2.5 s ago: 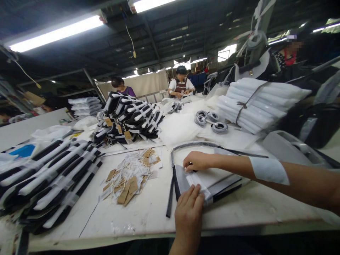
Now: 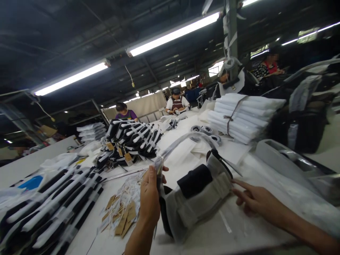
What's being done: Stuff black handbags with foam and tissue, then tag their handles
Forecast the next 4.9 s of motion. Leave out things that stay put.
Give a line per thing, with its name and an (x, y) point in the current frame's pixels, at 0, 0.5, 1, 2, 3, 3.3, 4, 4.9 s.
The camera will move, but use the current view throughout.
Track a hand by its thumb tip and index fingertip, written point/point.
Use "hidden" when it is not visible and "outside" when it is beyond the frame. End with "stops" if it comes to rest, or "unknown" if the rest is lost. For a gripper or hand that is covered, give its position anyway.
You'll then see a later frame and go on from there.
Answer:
black handbag wrapped in white tissue: (195, 195) (198, 189) (201, 192) (202, 211) (202, 190) (208, 188) (207, 195) (202, 202)
coiled strap in white wrapping: (215, 140) (222, 139) (234, 137) (180, 160) (176, 145) (178, 149) (191, 153) (195, 155)
brown and white cardboard strip: hidden hidden hidden hidden hidden outside (253, 177) (198, 156)
left hand: (152, 167)/(164, 171) (158, 161)/(166, 170) (167, 154)/(170, 174) (177, 157)/(175, 160) (175, 142)/(173, 135) (182, 144)/(176, 140) (193, 148)/(188, 144) (200, 156)/(192, 151)
right hand: (234, 185)/(231, 182) (209, 141)/(210, 139) (232, 148)/(238, 141) (180, 176)/(176, 164) outside outside (254, 174)/(247, 177) (205, 155)/(194, 157)

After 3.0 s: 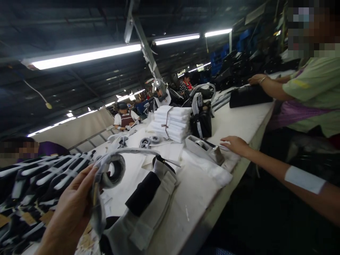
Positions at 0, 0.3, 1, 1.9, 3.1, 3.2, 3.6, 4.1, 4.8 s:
black handbag wrapped in white tissue: (144, 205) (150, 199) (142, 211) (131, 227) (138, 219) (138, 219) (136, 215) (138, 224) (136, 226)
coiled strap in white wrapping: (112, 170) (117, 173) (124, 176) (121, 180) (126, 171) (127, 171) (111, 177) (132, 173) (133, 175)
brown and white cardboard strip: hidden (218, 142) (175, 171) (120, 179) (125, 173) (126, 172) (110, 174) (129, 179) (125, 188)
left hand: (102, 170)/(100, 163) (111, 170)/(106, 167) (115, 172)/(117, 168) (117, 179)/(119, 173) (120, 177)/(104, 163) (122, 176)/(104, 164) (110, 179)/(91, 167) (120, 183)/(116, 163) (127, 190)/(127, 174)
right hand: (220, 140)/(221, 141) (222, 141)/(225, 145) (173, 170)/(173, 173) (121, 177)/(120, 180) (148, 172)/(149, 181) (147, 169)/(148, 176) (157, 168)/(160, 173) (140, 175)/(139, 174) (134, 190)/(134, 200)

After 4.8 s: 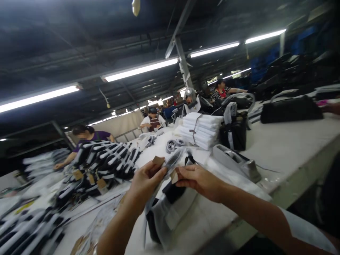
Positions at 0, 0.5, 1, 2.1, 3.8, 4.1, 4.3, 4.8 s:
coiled strap in white wrapping: (173, 161) (173, 156) (174, 155) (176, 157) (169, 160) (169, 159) (169, 160) (167, 161)
left hand: (169, 170)/(166, 161) (169, 170)/(167, 161) (168, 169)/(169, 164) (169, 177)/(167, 162) (165, 173)/(163, 170) stops
right hand: (176, 170)/(172, 179) (170, 168)/(167, 171) (170, 166)/(174, 176) (171, 170)/(171, 177) unknown

